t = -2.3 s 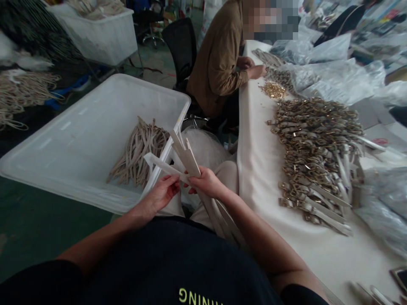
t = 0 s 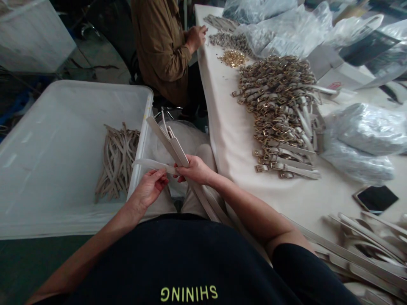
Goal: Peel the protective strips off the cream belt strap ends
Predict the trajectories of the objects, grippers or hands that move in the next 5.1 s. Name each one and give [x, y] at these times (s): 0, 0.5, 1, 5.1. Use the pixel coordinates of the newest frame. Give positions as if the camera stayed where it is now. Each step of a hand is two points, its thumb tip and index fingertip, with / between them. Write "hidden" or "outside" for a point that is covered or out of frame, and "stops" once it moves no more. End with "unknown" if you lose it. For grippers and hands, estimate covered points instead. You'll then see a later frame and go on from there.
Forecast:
bundle of cream belt straps: [182, 160] [176, 164] [190, 161] [217, 143]
translucent protective strip: [156, 165] [148, 173] [153, 181] hidden
left hand: [165, 168]/[159, 172] [179, 188]/[175, 196] [126, 170]/[137, 167] unknown
right hand: [179, 172]/[177, 167] [170, 186]/[163, 181] [183, 181]/[182, 181] [208, 136]/[204, 136]

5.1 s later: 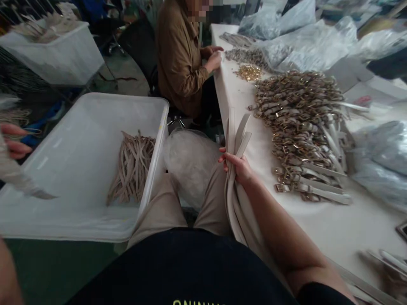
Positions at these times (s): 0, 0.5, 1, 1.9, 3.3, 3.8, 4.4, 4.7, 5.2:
bundle of cream belt straps: [233, 158] [233, 154] [234, 154] [215, 162] [205, 167] [200, 168] stops
translucent protective strip: hidden hidden hidden [193, 167] [162, 149] [170, 151] [173, 154] stops
right hand: [224, 152]/[219, 150] [229, 147]/[219, 147] [227, 147]/[218, 148] [202, 168]/[199, 169] [195, 174]/[198, 183] [195, 174]/[199, 181] [196, 174]/[198, 177] stops

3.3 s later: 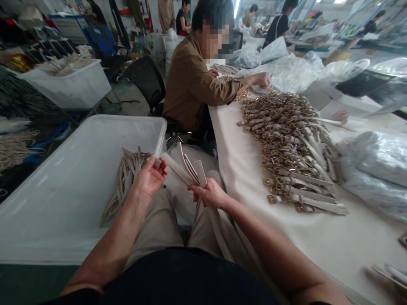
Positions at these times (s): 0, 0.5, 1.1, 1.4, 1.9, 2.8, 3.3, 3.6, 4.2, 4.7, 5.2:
bundle of cream belt straps: [198, 180] [194, 181] [193, 181] [193, 181] [193, 182] [196, 180] [183, 175] [175, 181] [187, 187] [188, 186] [187, 180]
translucent protective strip: [158, 164] [165, 166] [168, 168] [168, 169] [170, 169] [164, 178] [147, 166] [57, 172] [150, 192] [157, 188] [164, 188]
left hand: [155, 153]/[156, 160] [162, 156]/[163, 163] [164, 161]/[166, 163] [163, 162]/[166, 164] [170, 163]/[170, 165] [183, 183]/[181, 185] [163, 176]/[158, 175] [126, 181]/[122, 179] [158, 195]/[154, 194] [165, 192]/[163, 191] [175, 192]/[171, 191]
right hand: [189, 188]/[192, 196] [189, 188]/[193, 194] [190, 188]/[192, 191] [191, 187]/[193, 189] [192, 187]/[196, 190] [189, 187]/[189, 184] [168, 188]/[173, 184] [162, 194]/[168, 192] [171, 203]/[174, 201] [182, 201]/[182, 196] [183, 195]/[184, 190]

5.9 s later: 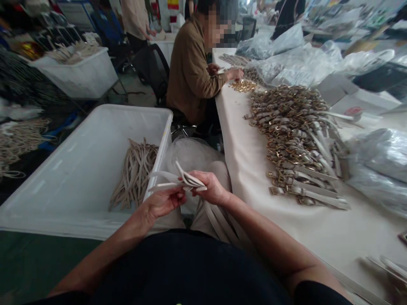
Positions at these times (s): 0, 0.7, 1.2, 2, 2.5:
bundle of cream belt straps: [194, 182] [205, 176] [226, 157] [215, 159] [227, 155]
translucent protective strip: [167, 176] [138, 174] [193, 177] [200, 198] [187, 204]
right hand: [192, 191]/[184, 188] [193, 190]/[192, 194] [215, 158]/[212, 162] [202, 167]/[201, 167] [213, 156]/[211, 158]

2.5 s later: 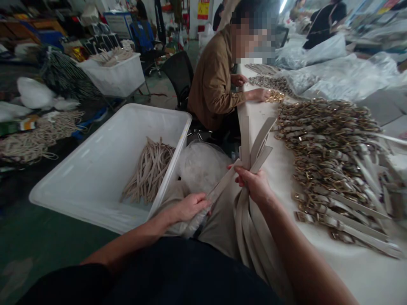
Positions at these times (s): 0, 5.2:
bundle of cream belt straps: [250, 167] [267, 164]
left hand: [212, 204]/[210, 210] [207, 171]/[203, 174]
right hand: [235, 167]/[231, 168] [258, 159]/[250, 161]

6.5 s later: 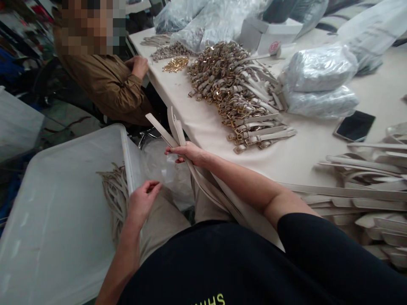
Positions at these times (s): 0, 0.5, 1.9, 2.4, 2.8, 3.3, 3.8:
bundle of cream belt straps: [182, 147] [181, 145] [184, 138] [169, 163] [167, 171] stops
translucent protective strip: [168, 163] hidden [164, 178] [147, 174] [134, 176] [128, 173] [130, 170]
right hand: [166, 149]/[166, 150] [168, 148]/[166, 147] [170, 143]/[173, 144] [160, 171]/[165, 179] [164, 180]/[170, 184] stops

